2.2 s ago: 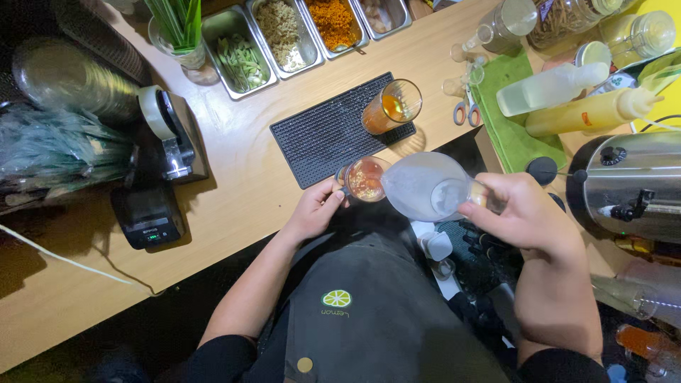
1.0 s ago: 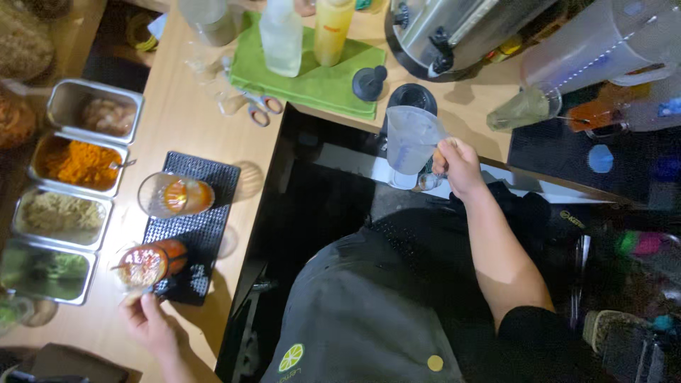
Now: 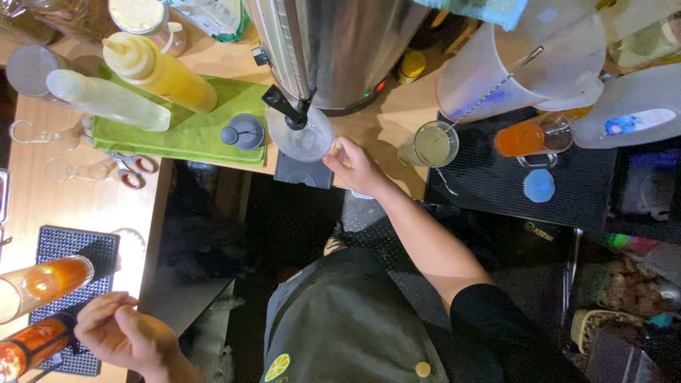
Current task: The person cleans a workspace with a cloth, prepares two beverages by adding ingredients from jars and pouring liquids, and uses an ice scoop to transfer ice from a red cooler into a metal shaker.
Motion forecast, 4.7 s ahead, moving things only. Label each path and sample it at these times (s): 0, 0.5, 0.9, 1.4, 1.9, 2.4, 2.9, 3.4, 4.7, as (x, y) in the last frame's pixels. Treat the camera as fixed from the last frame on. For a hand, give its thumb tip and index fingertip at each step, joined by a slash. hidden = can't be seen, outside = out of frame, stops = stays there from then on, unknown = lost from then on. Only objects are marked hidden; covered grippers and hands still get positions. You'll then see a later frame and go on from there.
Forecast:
clear plastic measuring jug: (300, 130) (310, 155) stops
glass mug with black handle: (30, 346) (30, 346) (30, 346) (30, 346) (69, 353) (74, 366) (70, 373) (69, 370) (70, 367)
long metal bar spoon with fork end: (441, 176) (442, 176) (358, 213) (238, 265) outside outside outside outside outside
left hand: (120, 309)/(113, 310) (159, 305)/(152, 308) (191, 323)/(184, 324) outside outside outside stops
right hand: (325, 159)/(332, 157) (431, 199)/(449, 187) (368, 171)/(371, 169) (223, 278)/(232, 273) outside outside outside outside outside

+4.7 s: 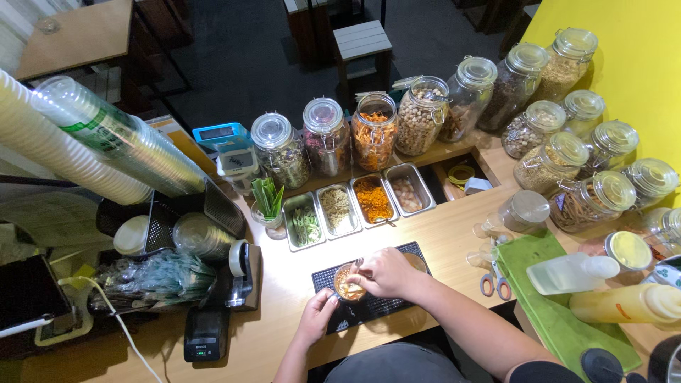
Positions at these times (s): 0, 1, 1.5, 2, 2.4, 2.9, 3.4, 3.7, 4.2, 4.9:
glass mug with black handle: (350, 283) (347, 286) (352, 295) (357, 298) (357, 297) (359, 296) (360, 297) (359, 296) (350, 289) (350, 289)
long metal bar spoon with fork end: (355, 270) (358, 274) (391, 273) (384, 275) (361, 275) (361, 276) (381, 273) (374, 275) (374, 278) (381, 271)
small pale yellow herb slice: hidden hidden (345, 266) (345, 266) (345, 266) (345, 266) (345, 266) (345, 266) (329, 266) (325, 283)
left hand: (335, 298)/(337, 305) (334, 301)/(335, 308) (335, 311)/(333, 316) (339, 316)/(339, 322) (340, 314)/(340, 321) (341, 314)/(341, 320) (341, 315)/(341, 321) (342, 314)/(341, 318) (335, 279)/(337, 270) (326, 293)/(327, 289)
right hand: (350, 281)/(363, 284) (351, 281)/(359, 284) (380, 277)/(379, 280) (372, 278)/(374, 279) (355, 279)/(356, 282) (354, 279)/(355, 280) (376, 271)/(376, 276) (371, 278)/(371, 279) (371, 282)/(373, 281) (379, 272)/(379, 271)

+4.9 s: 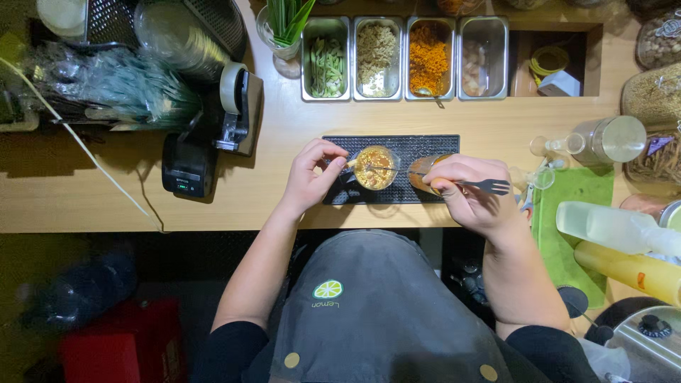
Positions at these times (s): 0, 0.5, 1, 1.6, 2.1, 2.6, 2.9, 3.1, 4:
long metal bar spoon with fork end: (434, 178) (399, 171) (447, 167) (416, 167) (443, 182) (420, 187) (405, 184) (412, 162) (444, 145)
left hand: (342, 160)/(344, 155) (345, 165)/(346, 161) (347, 170)/(346, 169) (346, 171)/(346, 169) (347, 171)/(348, 170) (348, 171)/(347, 170) (347, 172)/(347, 172) (347, 171)/(347, 171) (338, 159)/(349, 162)
right hand: (430, 179)/(430, 177) (390, 174)/(394, 172) (448, 167)/(446, 167) (413, 167)/(413, 169) (443, 184)/(443, 182) (411, 188)/(415, 188) (396, 185)/(398, 186) (401, 167)/(399, 165) outside

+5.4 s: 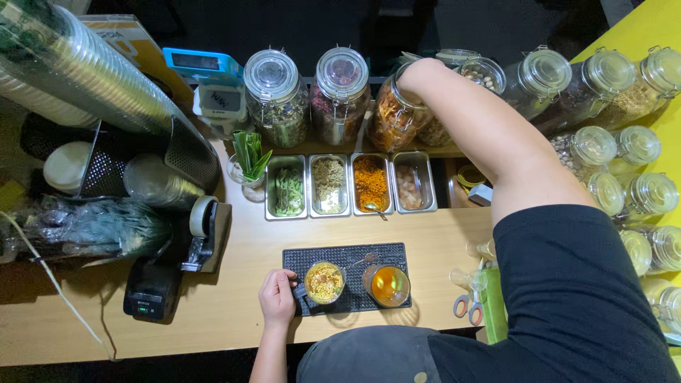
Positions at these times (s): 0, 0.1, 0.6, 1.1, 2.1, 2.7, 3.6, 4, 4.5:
dried orange strip: hidden hidden hidden (420, 78) (446, 85) (449, 64) (299, 289) (294, 301) (290, 295)
left hand: (282, 273)/(292, 276) (281, 273)/(291, 276) (280, 270)/(290, 274) (280, 268)/(289, 273) (273, 267)/(283, 271) (268, 264)/(280, 271) (269, 303)/(277, 293) (292, 320)/(292, 295) (297, 311)/(288, 304)
right hand: (406, 88)/(408, 86) (401, 86)/(403, 84) (410, 89)/(407, 86) (423, 80)/(418, 75) (461, 84)/(453, 79) (471, 63)/(466, 59) (321, 290)/(320, 284) (303, 298)/(302, 292) (295, 305)/(287, 294)

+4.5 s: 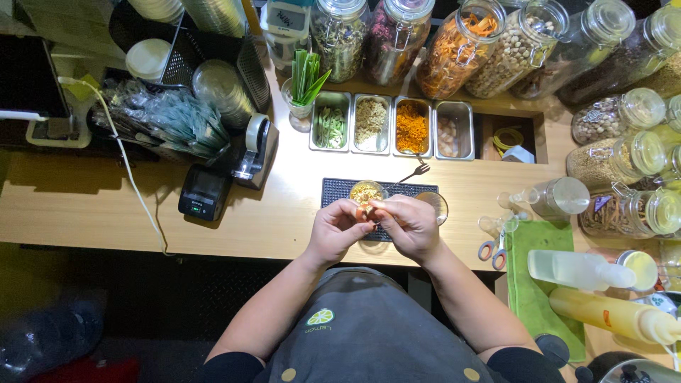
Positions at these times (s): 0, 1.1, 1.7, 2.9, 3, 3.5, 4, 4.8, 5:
long metal bar spoon with fork end: (403, 180) (403, 180) (403, 180) (403, 180) (403, 180) (404, 191) (429, 198) (388, 189) (398, 187)
dried orange strip: (367, 210) (375, 206) (414, 231) (359, 196) (362, 192) (364, 192) (356, 196) hidden hidden
left hand: (367, 228)/(360, 220) (373, 214)/(370, 206) (361, 259)/(365, 247) (357, 214)/(360, 196) (359, 216)/(361, 197) (359, 215)/(360, 194) (355, 211)/(350, 188) (350, 208)/(344, 187) (346, 206)/(343, 188)
right hand: (377, 214)/(372, 203) (386, 212)/(383, 204) (421, 235)/(418, 226) (375, 203)/(375, 196) (384, 200)/(386, 183) (407, 191)/(404, 187) (442, 194)/(440, 194) (386, 187)/(387, 186) (397, 187)/(398, 185)

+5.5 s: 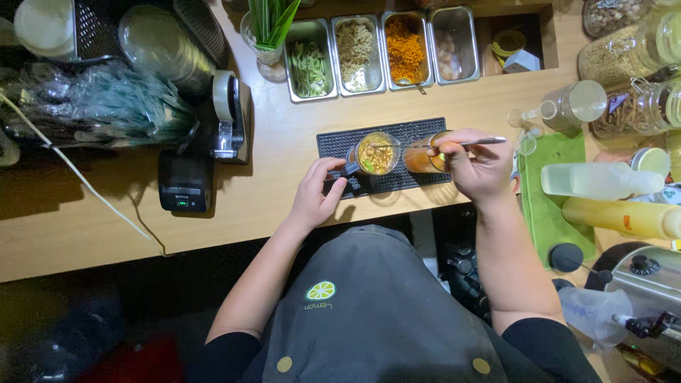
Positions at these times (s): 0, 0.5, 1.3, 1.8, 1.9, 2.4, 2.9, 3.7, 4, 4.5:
glass mug with black handle: (376, 154) (364, 158) (371, 161) (369, 161) (368, 159) (358, 153) (366, 156) (370, 155) stops
long metal bar spoon with fork end: (436, 146) (385, 160) (401, 145) (407, 140) (406, 142) (400, 142) (427, 132) (491, 119) (480, 140) (471, 146)
right hand: (444, 144)/(439, 144) (385, 159)/(382, 158) (391, 150)/(392, 148) (399, 149)/(395, 148) (396, 145)/(397, 141) (393, 144)/(398, 142) (414, 135)/(416, 141) (474, 126)/(477, 128) (470, 150)/(474, 148) (467, 150)/(465, 154)

